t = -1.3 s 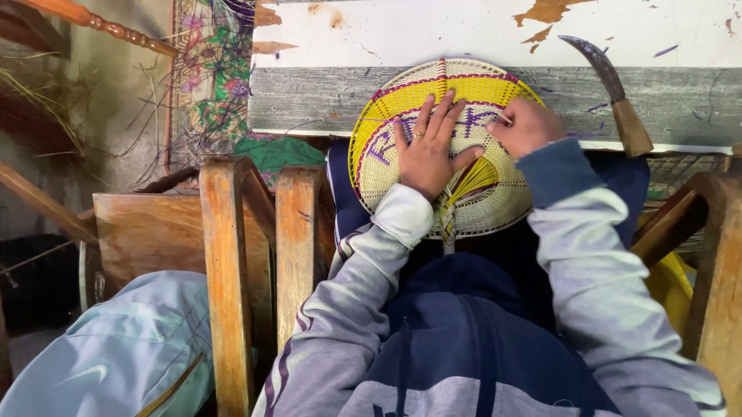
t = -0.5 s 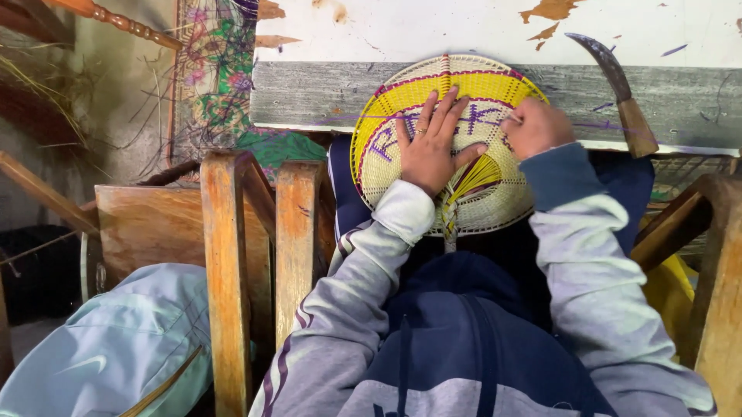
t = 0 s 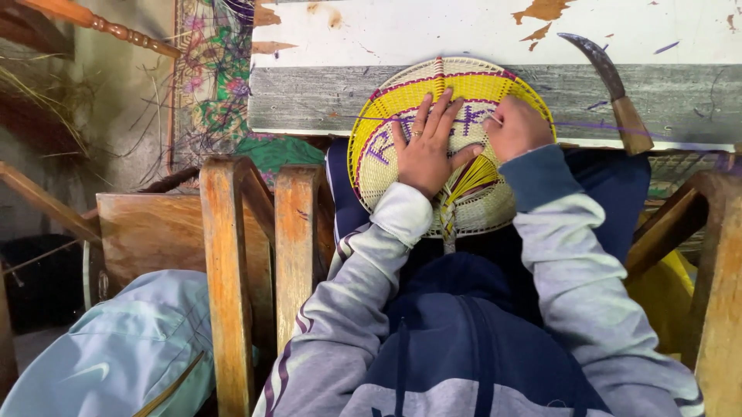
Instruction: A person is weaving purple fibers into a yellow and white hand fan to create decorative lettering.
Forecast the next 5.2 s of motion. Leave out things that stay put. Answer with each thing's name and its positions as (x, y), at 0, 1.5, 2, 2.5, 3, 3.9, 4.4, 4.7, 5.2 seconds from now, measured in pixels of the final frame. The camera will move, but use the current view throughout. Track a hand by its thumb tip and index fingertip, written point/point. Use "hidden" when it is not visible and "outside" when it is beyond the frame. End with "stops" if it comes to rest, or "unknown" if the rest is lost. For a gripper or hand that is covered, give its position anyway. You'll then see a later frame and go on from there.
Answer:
long purple fiber strand: (478, 122) (503, 121) (507, 127) (507, 130) (485, 124) (485, 125) (487, 126) stops
thin wooden weaving needle: (494, 117) (543, 115) (540, 118) (544, 120) (517, 114) stops
left hand: (483, 148)/(461, 99) (483, 148)/(459, 100) (484, 149)/(460, 100) (485, 153)/(460, 101) (483, 148)/(442, 92) stops
right hand: (485, 120)/(497, 120) (536, 124)/(547, 122) (532, 129)/(542, 128) (528, 131)/(543, 137) (496, 130)/(506, 127) (494, 124)/(504, 121) stops

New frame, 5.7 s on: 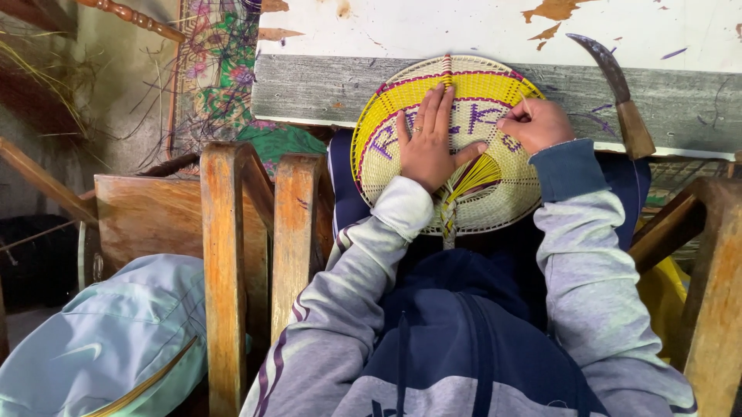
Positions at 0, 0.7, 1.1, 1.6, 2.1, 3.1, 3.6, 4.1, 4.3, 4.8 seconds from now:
long purple fiber strand: (496, 124) (584, 118) (584, 118) (578, 117) (479, 140) (488, 173) (453, 218) (372, 227) (314, 213) (285, 205)
thin wooden weaving needle: (525, 108) (521, 109) (521, 108) (518, 106) (482, 128) (514, 193) (512, 235) hidden hidden hidden
left hand: (489, 147)/(450, 88) (479, 125)/(464, 46) (480, 125)/(465, 47) (478, 123)/(461, 48) (476, 119)/(457, 47) (474, 117)/(462, 69) (428, 208)/(421, 206) (422, 233)/(407, 231) (410, 229)/(407, 203) (446, 243)/(435, 207)
right hand: (500, 124)/(505, 123) (493, 123)/(502, 125) (493, 123)/(503, 125) (489, 122)/(501, 123) (484, 135)/(488, 138) (499, 188)/(503, 189) (488, 229)/(488, 225) (490, 243)/(491, 239) (488, 243)/(490, 238) (472, 243)/(474, 238)

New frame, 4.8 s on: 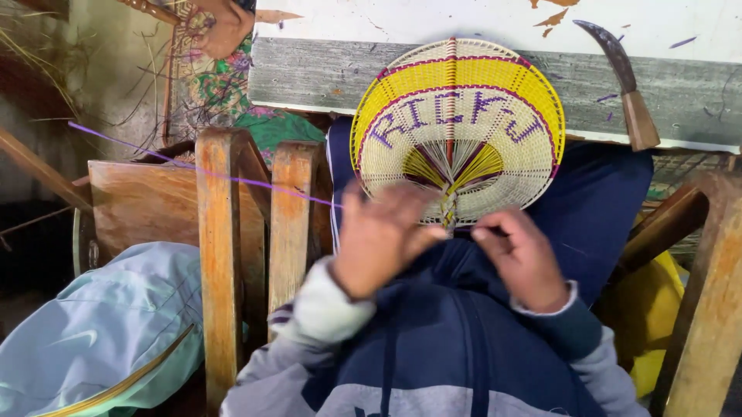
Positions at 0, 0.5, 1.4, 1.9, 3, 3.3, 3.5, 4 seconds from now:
long purple fiber strand: (284, 191) (258, 206) (268, 215) (293, 241) (300, 246) stops
thin wooden weaving needle: hidden hidden hidden (598, 122) (602, 119) (603, 101) (597, 104) (601, 111)
left hand: (450, 232)/(439, 195) (452, 232)/(440, 225) (471, 235)/(463, 233) (472, 108)/(468, 104) (469, 100)/(460, 103) stops
right hand: (475, 233)/(478, 228) (483, 233)/(487, 229) (474, 232)/(479, 227) (504, 112)/(513, 106) (500, 116)/(496, 114) (505, 112)/(494, 115) (509, 109)/(494, 111) (498, 111)/(496, 114)

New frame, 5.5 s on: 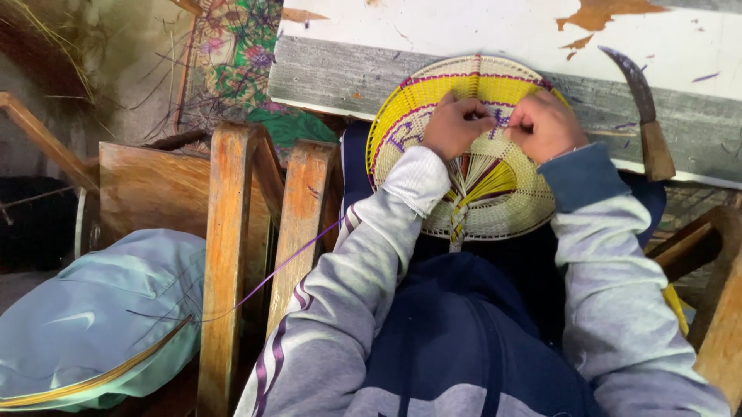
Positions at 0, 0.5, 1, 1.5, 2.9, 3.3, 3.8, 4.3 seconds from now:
long purple fiber strand: (310, 244) (316, 239) (315, 240) (315, 241) (314, 242) (313, 242) (312, 244) (306, 266)
left hand: (494, 122)/(487, 117) (494, 125)/(490, 118) (483, 124)/(490, 121) (476, 125)/(488, 125) (479, 131)/(489, 132) (479, 130)/(489, 129) (478, 133)/(489, 132) (464, 134)/(470, 124)
right hand: (508, 133)/(513, 123) (502, 125)/(508, 117) (504, 127)/(508, 123) (502, 129)/(505, 128) (506, 126)/(503, 127) (508, 126)/(502, 124) (502, 128)/(502, 127) (523, 141)/(531, 135)

